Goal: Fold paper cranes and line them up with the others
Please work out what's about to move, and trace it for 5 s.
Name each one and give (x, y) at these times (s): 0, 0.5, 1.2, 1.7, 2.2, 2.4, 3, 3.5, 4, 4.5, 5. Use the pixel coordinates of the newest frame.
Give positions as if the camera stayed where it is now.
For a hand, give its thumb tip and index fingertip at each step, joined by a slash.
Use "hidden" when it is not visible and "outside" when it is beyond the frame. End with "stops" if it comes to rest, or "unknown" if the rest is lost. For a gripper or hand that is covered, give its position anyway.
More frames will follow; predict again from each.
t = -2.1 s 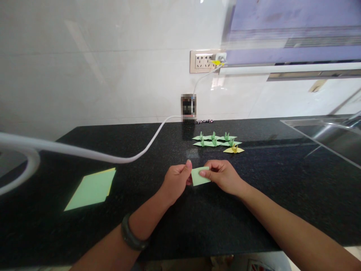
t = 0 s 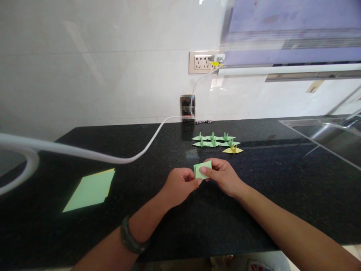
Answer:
small folded green paper: (202, 170) (202, 173) (202, 176) (202, 174) (194, 170) (193, 171) (200, 178) (195, 171) (194, 167) (190, 165) (188, 164)
left hand: (201, 180)/(196, 186) (202, 176)/(197, 179) (192, 164)/(198, 182) (202, 181)/(199, 190) (189, 163)/(190, 165) (189, 163)/(190, 166) (201, 176)/(201, 181) (193, 166)/(196, 165) (190, 163)/(193, 162) (187, 161)/(189, 160) (185, 160)/(187, 158)
right hand: (201, 171)/(202, 171) (206, 164)/(203, 173) (204, 168)/(204, 177) (202, 170)/(204, 174) (199, 177)/(206, 184) (198, 178)/(205, 185) (200, 172)/(197, 172) (201, 169)/(203, 169) (202, 169)/(203, 164) (203, 171)/(197, 160) (200, 176)/(195, 159)

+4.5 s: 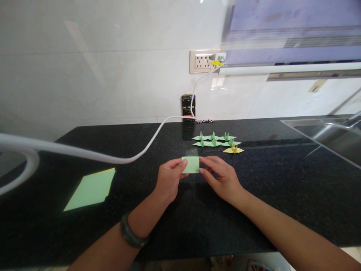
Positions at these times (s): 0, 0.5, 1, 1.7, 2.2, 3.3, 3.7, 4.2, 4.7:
small folded green paper: (191, 165) (188, 164) (191, 167) (197, 173) (198, 173) (197, 177) (196, 177) (196, 176) (197, 174)
left hand: (187, 161)/(190, 160) (185, 160)/(187, 158) (188, 162)/(190, 161) (194, 166)/(199, 163) (193, 165)/(198, 165) stops
right hand: (203, 172)/(198, 160) (200, 177)/(195, 159) (201, 174)/(197, 165) (203, 174)/(194, 165) (205, 177)/(193, 170) (204, 181)/(194, 176) (204, 177)/(194, 172) (204, 177)/(197, 174) (205, 170)/(203, 170)

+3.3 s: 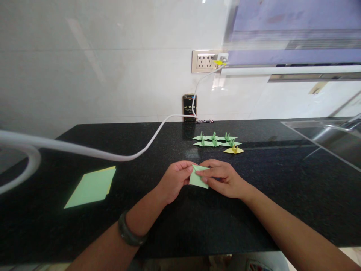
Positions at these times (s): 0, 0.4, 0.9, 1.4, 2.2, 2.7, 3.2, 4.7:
right hand: (206, 180)/(195, 175) (206, 176)/(196, 171) (205, 176)/(199, 173) (207, 169)/(204, 169) (206, 179)/(198, 175) (205, 180)/(198, 178) (204, 181)/(197, 179) (200, 175)/(206, 183)

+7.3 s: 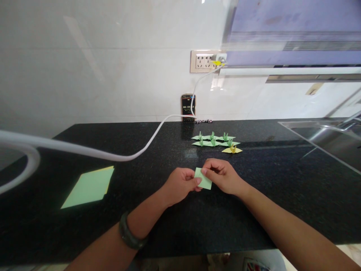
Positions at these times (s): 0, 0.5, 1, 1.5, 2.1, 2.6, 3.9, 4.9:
small folded green paper: (203, 178) (194, 166) (193, 165) (195, 164) (198, 164) (197, 166) (196, 167) (201, 176)
left hand: (202, 180)/(204, 183) (193, 166)/(195, 170) (192, 165)/(195, 170) (197, 169)/(200, 167) (200, 173)/(203, 169) (199, 172)/(201, 170) (198, 171)/(200, 172) (196, 177)/(199, 180)
right hand: (203, 171)/(205, 176) (205, 171)/(202, 158) (204, 175)/(198, 168) (205, 166)/(202, 167) (205, 166)/(205, 168) (204, 166)/(206, 170) (204, 166)/(203, 162) (200, 179)/(200, 182)

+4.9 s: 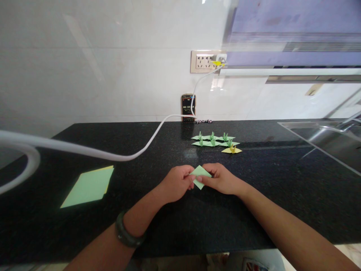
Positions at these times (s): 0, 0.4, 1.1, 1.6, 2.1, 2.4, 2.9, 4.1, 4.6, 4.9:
small folded green paper: (200, 176) (202, 166) (199, 169) (200, 169) (200, 170) (203, 172) (203, 172) (201, 171) (198, 168) (199, 169)
left hand: (196, 177)/(198, 180) (198, 174)/(198, 172) (196, 170)/(194, 171) (193, 163)/(196, 172) (194, 167)/(194, 170) (196, 170)/(195, 174) (196, 170)/(195, 175) (194, 168)/(193, 173) (192, 166)/(191, 171) (191, 166)/(191, 170)
right hand: (199, 179)/(200, 182) (202, 167)/(199, 169) (199, 171)/(201, 177) (200, 170)/(199, 174) (198, 172)/(197, 174) (197, 175)/(200, 177) (197, 177)/(200, 177) (200, 177)/(195, 177) (200, 178)/(194, 173) (199, 176)/(195, 177)

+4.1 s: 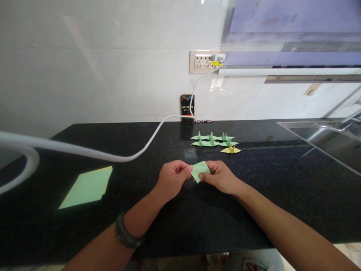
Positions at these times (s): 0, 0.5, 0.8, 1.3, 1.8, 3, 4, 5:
small folded green paper: (200, 171) (197, 168) (197, 169) (197, 170) (195, 170) (193, 167) (191, 172) (192, 173)
left hand: (193, 167)/(192, 173) (191, 166)/(190, 170) (190, 166)/(190, 170) (191, 166)/(190, 171) (190, 164)/(189, 169) (193, 167)/(196, 166) (190, 164)/(195, 167) (188, 162)/(194, 166)
right hand: (199, 177)/(194, 176) (199, 178)/(193, 173) (197, 176)/(194, 177) (200, 172)/(195, 175) (200, 170)/(195, 175) (199, 168)/(201, 171) (199, 176)/(190, 164) (200, 173)/(190, 165)

